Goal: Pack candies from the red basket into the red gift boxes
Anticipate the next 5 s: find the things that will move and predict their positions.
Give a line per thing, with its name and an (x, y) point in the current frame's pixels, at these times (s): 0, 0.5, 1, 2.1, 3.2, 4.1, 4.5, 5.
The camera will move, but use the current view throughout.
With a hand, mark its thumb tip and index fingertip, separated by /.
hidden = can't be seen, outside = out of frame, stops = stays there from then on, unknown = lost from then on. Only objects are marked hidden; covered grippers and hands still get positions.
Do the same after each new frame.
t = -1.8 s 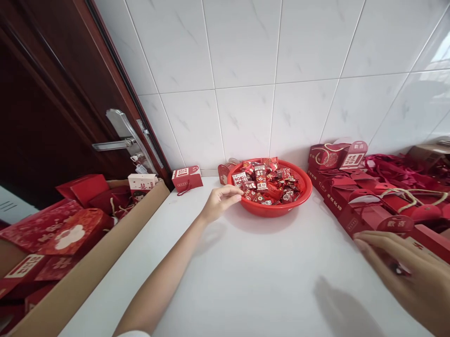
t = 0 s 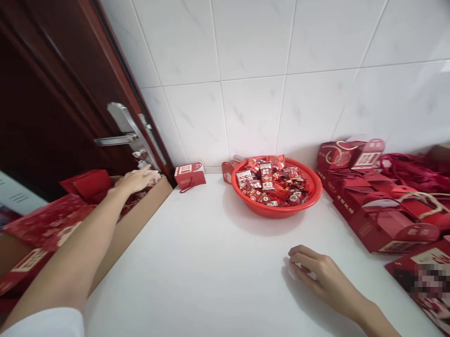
cartoon couple gift bag: hidden hidden (229, 221) (275, 263) stops
dark red candy with white label: hidden hidden hidden hidden hidden (276, 187) (269, 173) (269, 175)
right hand: (294, 262)/(291, 272) (295, 263)/(291, 272) (294, 259)/(286, 254) (279, 201)/(272, 181) (296, 165)/(301, 167) (301, 166)/(305, 166) (304, 168)/(308, 164) (308, 164)/(312, 164)

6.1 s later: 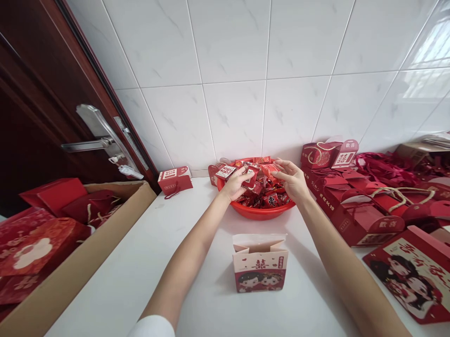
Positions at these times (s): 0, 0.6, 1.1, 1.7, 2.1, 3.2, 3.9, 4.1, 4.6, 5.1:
red snack packet: (271, 171) (264, 174) (267, 173) (272, 170) (270, 172) (271, 172) (279, 171) (279, 171) (280, 172) (287, 171)
dark red candy with white label: (251, 175) (247, 178) (250, 177) (253, 172) (253, 174) (256, 172) (261, 172) (262, 172) (263, 172) (270, 168)
left hand: (256, 173)/(254, 168) (252, 173)/(253, 163) (254, 172)/(253, 161) (262, 177)/(258, 171) (261, 181)/(255, 171) (260, 178)/(257, 166) (243, 200)/(244, 203) (246, 209)/(248, 205) (252, 213)/(253, 211) (253, 182)/(253, 179)
right hand: (272, 173)/(277, 164) (259, 180)/(255, 170) (257, 180)/(261, 172) (264, 176)/(267, 172) (260, 175)/(263, 171) (260, 176)/(263, 170) (265, 175)/(273, 169) (266, 175)/(274, 169) (266, 175)/(273, 169) (272, 171)/(279, 167)

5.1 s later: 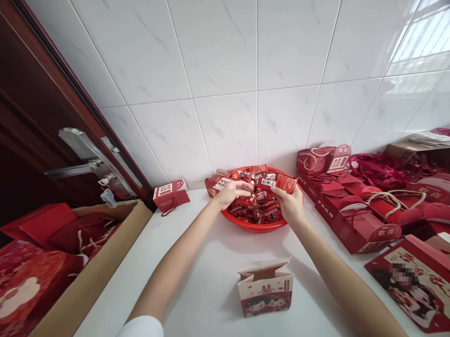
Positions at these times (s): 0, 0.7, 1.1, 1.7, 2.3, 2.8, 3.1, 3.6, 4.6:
red snack packet: (285, 184) (284, 185) (283, 185) (268, 192) (269, 194) (269, 190) (270, 188) (270, 187) (288, 179)
dark red candy with white label: (268, 182) (266, 183) (264, 184) (254, 192) (252, 193) (253, 190) (252, 187) (252, 185) (267, 179)
small candy with round white emblem: (252, 190) (251, 190) (250, 189) (250, 197) (246, 197) (246, 199) (252, 199) (252, 198) (265, 189)
left hand: (252, 197)/(252, 193) (253, 194)/(253, 188) (255, 185)/(254, 189) (254, 189)/(259, 187) (256, 200)/(251, 180) (251, 202)/(255, 184) (249, 203)/(253, 182) (254, 195)/(253, 182) (239, 274)/(248, 267)
right hand: (271, 185)/(277, 179) (270, 186)/(276, 179) (268, 187)/(274, 180) (263, 198)/(259, 186) (263, 184)/(262, 185) (256, 198)/(255, 186) (255, 199)/(257, 186) (255, 197)/(257, 186) (271, 186)/(275, 177)

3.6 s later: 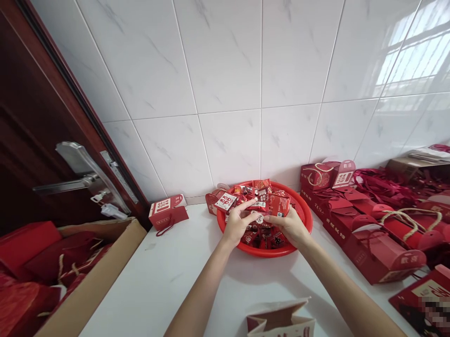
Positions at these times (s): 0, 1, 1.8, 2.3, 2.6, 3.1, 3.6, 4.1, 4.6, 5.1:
cartoon couple gift bag: (281, 323) (281, 323) (267, 284) (267, 282) (267, 284) stops
red snack packet: (278, 206) (299, 198) (301, 219) (283, 227) (269, 249) (267, 261) (261, 250) (265, 251) (256, 252) (269, 263)
dark red candy with white label: (259, 204) (276, 198) (272, 237) hidden hidden hidden hidden hidden hidden hidden
small candy with round white emblem: (259, 218) (273, 209) (277, 249) hidden hidden hidden hidden hidden hidden hidden
left hand: (261, 215)/(259, 200) (252, 325)/(261, 312) (266, 276)/(268, 246) (264, 281)/(263, 245) (266, 282)/(265, 243) (267, 281)/(267, 246) (266, 277)/(266, 250) (266, 279)/(267, 243) (264, 265)/(268, 252) (268, 281)/(270, 247)
right hand: (263, 218)/(264, 205) (281, 206)/(283, 195) (283, 240)/(273, 214) (272, 238)/(267, 228) (263, 260)/(262, 253) (270, 263)/(264, 263) (276, 260)/(267, 259) (275, 243)/(264, 230) (261, 254)/(253, 235) (269, 259)/(263, 263)

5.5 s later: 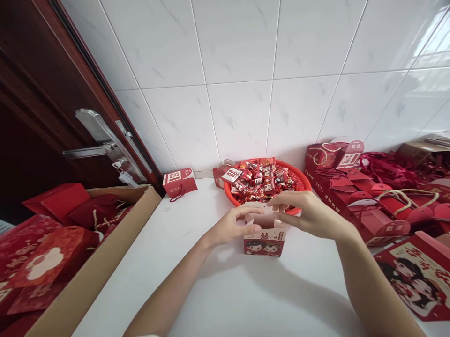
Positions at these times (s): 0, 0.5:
left hand: (264, 229)/(267, 213) (256, 222)/(260, 225)

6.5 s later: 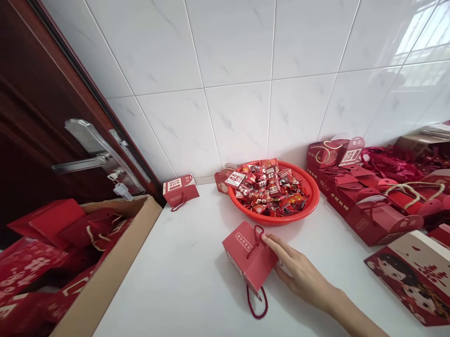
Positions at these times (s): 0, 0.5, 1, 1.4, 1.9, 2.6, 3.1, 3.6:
red gift box with dark red cords: (250, 255) (251, 254) (275, 250) (270, 249) (271, 251) (269, 263) (279, 259) (278, 258)
orange-red floral gift box: hidden (194, 231) (215, 230) (213, 230) (219, 211) stops
right hand: (284, 263)/(262, 236) (280, 258)/(267, 245) (293, 228)/(303, 243) (288, 227)/(304, 246) (290, 226)/(303, 245) (298, 242)/(281, 231) (303, 219)/(295, 219) (268, 201)/(265, 196)

